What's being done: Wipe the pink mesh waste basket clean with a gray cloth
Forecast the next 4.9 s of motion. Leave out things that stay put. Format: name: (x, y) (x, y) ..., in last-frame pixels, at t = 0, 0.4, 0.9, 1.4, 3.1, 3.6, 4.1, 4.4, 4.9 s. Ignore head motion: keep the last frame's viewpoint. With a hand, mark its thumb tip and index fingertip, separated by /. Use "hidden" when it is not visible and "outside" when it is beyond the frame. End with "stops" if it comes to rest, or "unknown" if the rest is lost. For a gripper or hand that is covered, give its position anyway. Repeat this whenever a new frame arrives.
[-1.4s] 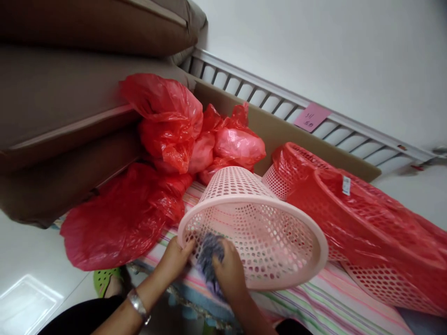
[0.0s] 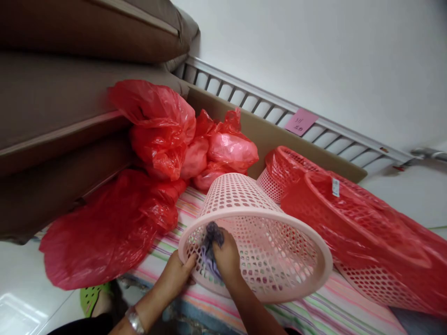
pink mesh waste basket: (251, 239) (252, 232) (241, 234) (243, 231) (239, 228) (237, 233) (241, 226) (243, 235) (247, 235)
gray cloth: (212, 246) (212, 221) (201, 253) (207, 220) (208, 216) (199, 259) (208, 219) (202, 253) (208, 235)
left hand: (199, 253)/(202, 254) (196, 248)/(197, 250) (190, 241)/(193, 234) (190, 243)/(193, 233) (184, 236)/(185, 233) (184, 238)/(187, 233) (191, 242)/(191, 232) (192, 247)/(193, 235) (189, 246)/(191, 241)
right hand: (218, 243)/(217, 233) (217, 206)/(220, 198) (210, 252)/(208, 240) (214, 208)/(214, 200) (214, 206)/(214, 196) (208, 259)/(203, 243) (213, 207)/(212, 196) (210, 254)/(206, 240) (213, 222)/(210, 211)

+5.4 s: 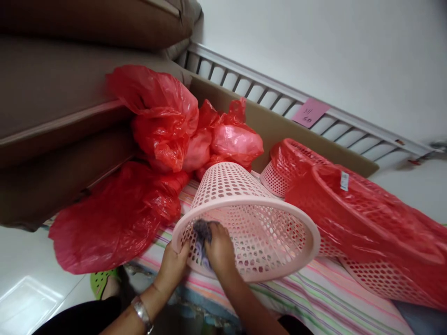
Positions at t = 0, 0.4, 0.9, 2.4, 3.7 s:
pink mesh waste basket: (243, 223) (238, 225) (244, 217) (234, 219) (232, 219)
gray cloth: (202, 237) (204, 259) hidden (204, 210) (196, 221)
left hand: (191, 237)/(194, 230) (187, 228)/(187, 223) (189, 229)/(191, 224) (182, 221)/(182, 216) (182, 220)/(183, 215)
right hand: (212, 239)/(208, 227) (215, 259)/(208, 245) unknown

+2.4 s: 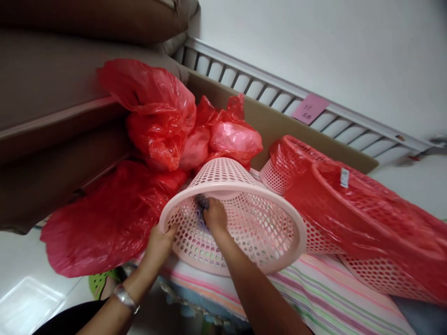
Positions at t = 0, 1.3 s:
gray cloth: (202, 208) (194, 219)
right hand: (208, 210)/(206, 201) (203, 222)/(200, 212)

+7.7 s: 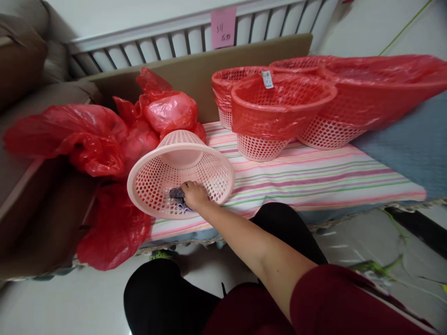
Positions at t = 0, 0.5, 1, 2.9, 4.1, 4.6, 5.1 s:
pink mesh waste basket: (181, 175) (181, 175) (181, 175) (192, 174) (192, 172) (206, 178) (201, 171)
gray cloth: (178, 196) (178, 196) (180, 198) (181, 181) hidden (198, 219) (188, 181)
right hand: (187, 193)/(183, 189) (187, 193)/(184, 189) (187, 194)/(183, 190) (178, 170)/(175, 164) unknown

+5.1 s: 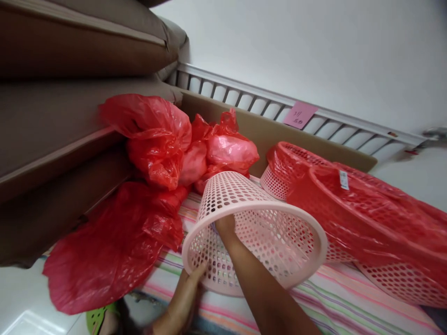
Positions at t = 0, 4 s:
pink mesh waste basket: (250, 234) outside
left hand: (204, 256)/(205, 244) outside/(353, 329)

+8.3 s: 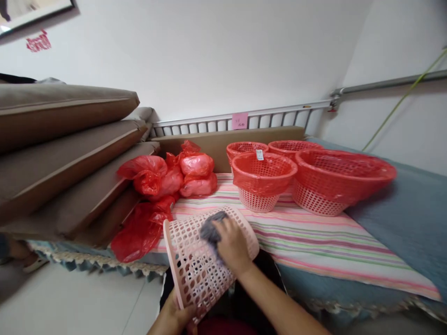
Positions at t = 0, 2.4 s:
pink mesh waste basket: (207, 258) (210, 244)
gray cloth: (213, 232) (162, 272)
left hand: (207, 304)/(208, 280) (191, 286)/(195, 270)
right hand: (224, 239)/(212, 224) (179, 279)/(162, 250)

